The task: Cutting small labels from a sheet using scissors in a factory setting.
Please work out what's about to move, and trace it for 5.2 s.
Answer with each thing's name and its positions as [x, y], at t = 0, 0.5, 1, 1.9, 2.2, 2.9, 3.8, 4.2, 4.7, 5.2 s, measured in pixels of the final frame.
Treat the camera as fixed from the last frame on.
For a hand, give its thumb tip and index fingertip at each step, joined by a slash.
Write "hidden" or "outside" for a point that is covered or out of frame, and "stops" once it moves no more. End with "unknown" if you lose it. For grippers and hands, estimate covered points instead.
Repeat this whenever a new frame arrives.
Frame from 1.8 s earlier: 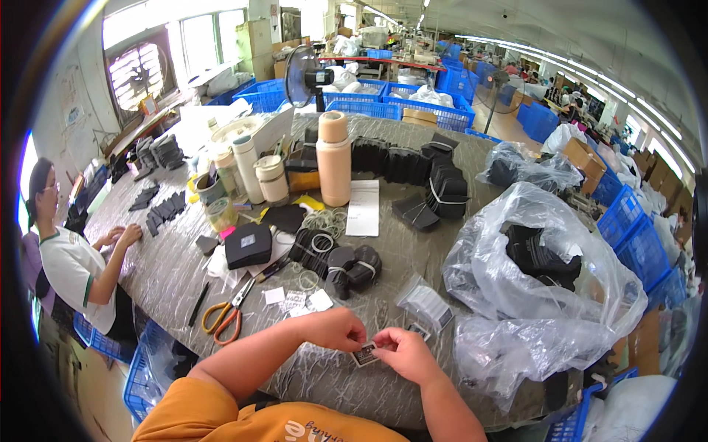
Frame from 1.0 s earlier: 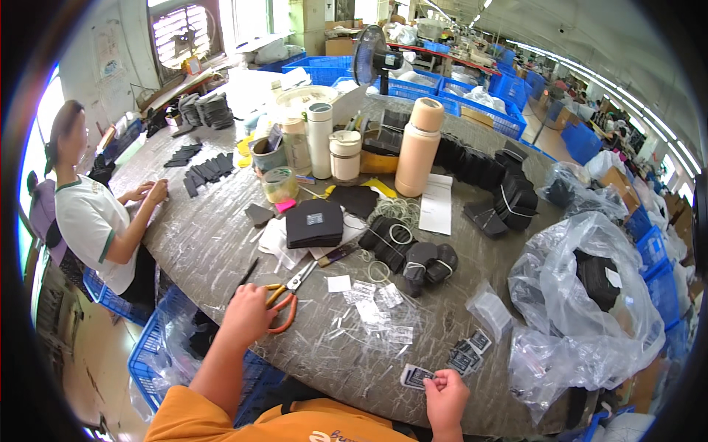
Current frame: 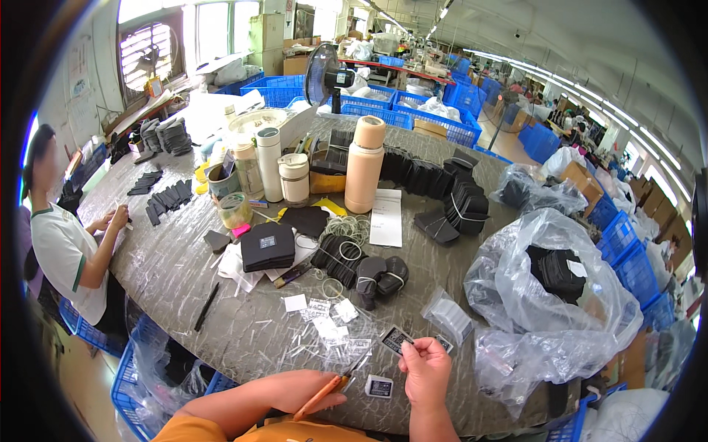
orange-handled scissors: [333, 385] [341, 382] [339, 383] [342, 383] [343, 383] [325, 369] [330, 382] [334, 391] [339, 391] [341, 390]
small black printed label: [397, 340] [390, 346] [389, 346] [388, 347] [389, 348] [429, 363] hidden hidden hidden hidden
small black printed label: hidden hidden hidden hidden hidden hidden [375, 388] [396, 377] [394, 363] [393, 363]
left hand: [347, 399]/[329, 393] [356, 396]/[336, 396] [355, 397]/[335, 394] [354, 399]/[333, 411] [355, 402]/[335, 417] [339, 381]/[325, 399] [344, 397]/[329, 402] [348, 406]/[329, 409] [353, 406]/[331, 410] [354, 406]/[332, 410]

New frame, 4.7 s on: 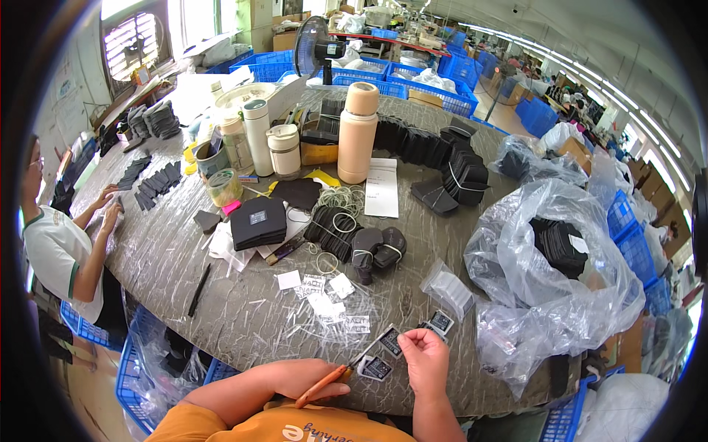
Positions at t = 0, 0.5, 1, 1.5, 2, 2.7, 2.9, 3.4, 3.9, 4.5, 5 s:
orange-handled scissors: [337, 373] [339, 373] [339, 373] [338, 373] [325, 356] [323, 360] [333, 367] [332, 374] stops
small black printed label: [393, 341] [392, 342] [391, 342] [391, 341] [425, 337] hidden hidden hidden hidden hidden hidden
small black printed label: [378, 368] [378, 368] [378, 368] [378, 368] [378, 368] [378, 368] [379, 367] [389, 355] [396, 342] [392, 346] [391, 346]
left hand: [352, 389]/[329, 393] [353, 389]/[331, 393] [352, 391]/[331, 396] [351, 392]/[330, 402] [339, 371]/[323, 388] [336, 374]/[318, 386] [349, 380]/[330, 385] [345, 389]/[326, 393] stops
right hand: [402, 337]/[405, 336] [400, 336]/[403, 335] [400, 337]/[403, 336] [400, 336]/[403, 334] [434, 335]/[436, 334] [441, 388]/[445, 382] [390, 372]/[402, 366] [400, 353]/[401, 352] [408, 341]/[410, 338] [404, 342]/[405, 340] [402, 342]/[403, 340]

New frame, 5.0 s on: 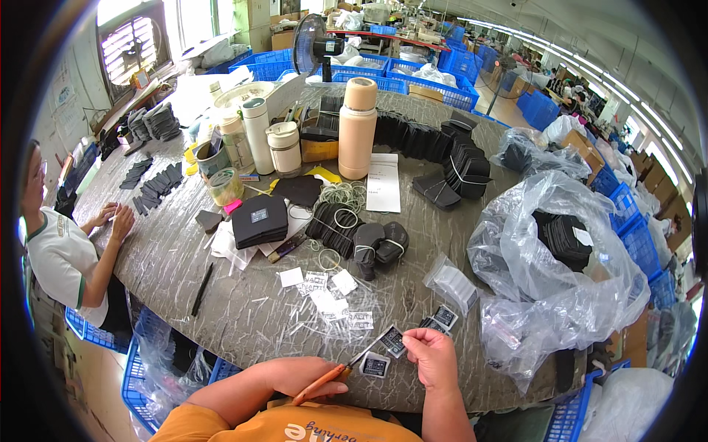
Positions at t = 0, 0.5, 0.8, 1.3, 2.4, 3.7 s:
orange-handled scissors: [336, 370] [336, 370] [336, 371] [322, 369] [262, 299] hidden
small black printed label: [394, 341] [393, 341] [393, 341] [374, 338] [430, 339] hidden
left hand: [349, 389]/[329, 393] [348, 390]/[327, 394] [349, 389]/[327, 396] [333, 385]/[320, 391] [275, 309]/[267, 318] [269, 260]/[275, 288]

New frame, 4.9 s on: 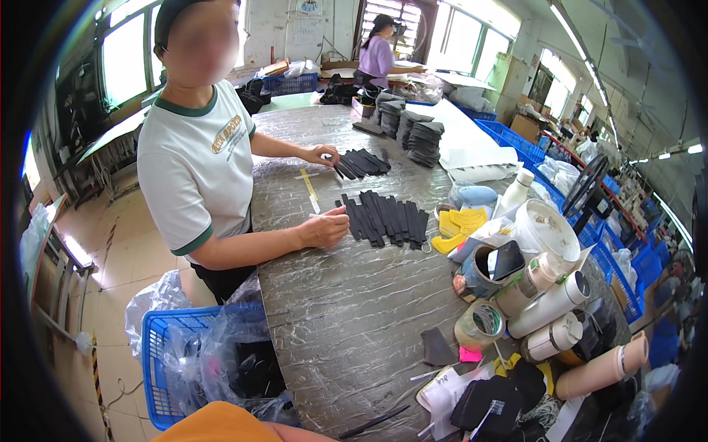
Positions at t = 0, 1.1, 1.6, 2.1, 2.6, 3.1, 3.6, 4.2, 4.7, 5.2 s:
orange-handled scissors: hidden [453, 427] outside outside outside outside outside outside stops
left hand: outside [462, 427]/[462, 433] outside outside outside unknown

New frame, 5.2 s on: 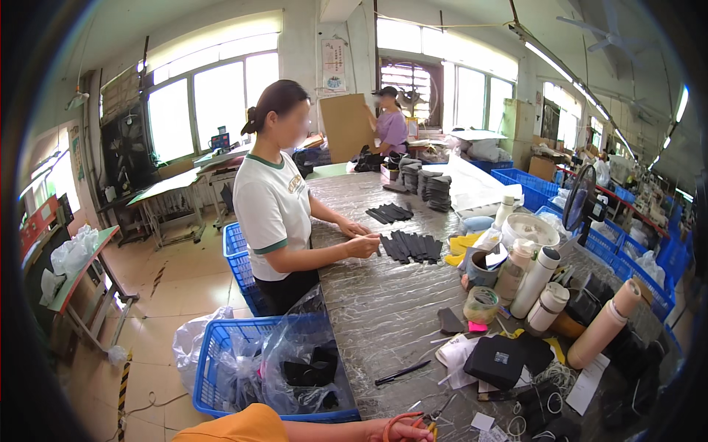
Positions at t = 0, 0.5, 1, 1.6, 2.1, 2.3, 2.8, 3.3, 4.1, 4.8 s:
orange-handled scissors: [421, 422] outside outside outside outside outside outside outside outside outside
left hand: [430, 431]/[435, 439] outside outside outside outside outside outside outside outside outside

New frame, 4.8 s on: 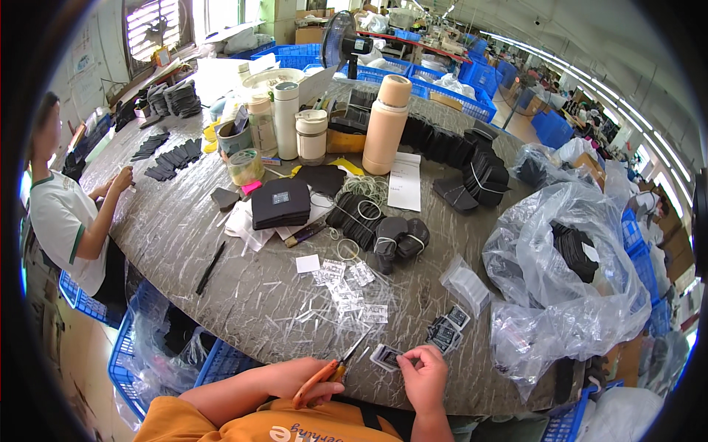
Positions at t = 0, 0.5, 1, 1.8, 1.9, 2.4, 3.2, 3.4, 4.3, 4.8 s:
orange-handled scissors: [330, 370] [333, 376] [335, 378] [335, 378] [335, 377] [335, 377] [334, 333] [326, 320] [309, 302] [329, 373]
small black printed label: [391, 357] [399, 348] [395, 344] [395, 344] [394, 344] [394, 344] [361, 366] [418, 355] [443, 330] [443, 330]
left hand: [345, 387]/[331, 395] [348, 392]/[327, 400] [348, 398]/[332, 399] [346, 399]/[332, 401] [346, 399]/[331, 401] [349, 398]/[326, 405] [353, 364]/[345, 348] [333, 344]/[327, 329] [316, 317]/[309, 309] [342, 385]/[333, 376]
right hand: [403, 357]/[410, 356] [407, 352]/[410, 355] [407, 338]/[408, 339] [405, 338]/[406, 339] [405, 338]/[406, 339] [404, 337]/[405, 338] [373, 361]/[375, 361] [424, 346]/[426, 346] [398, 358]/[409, 351] [408, 351]/[413, 347]

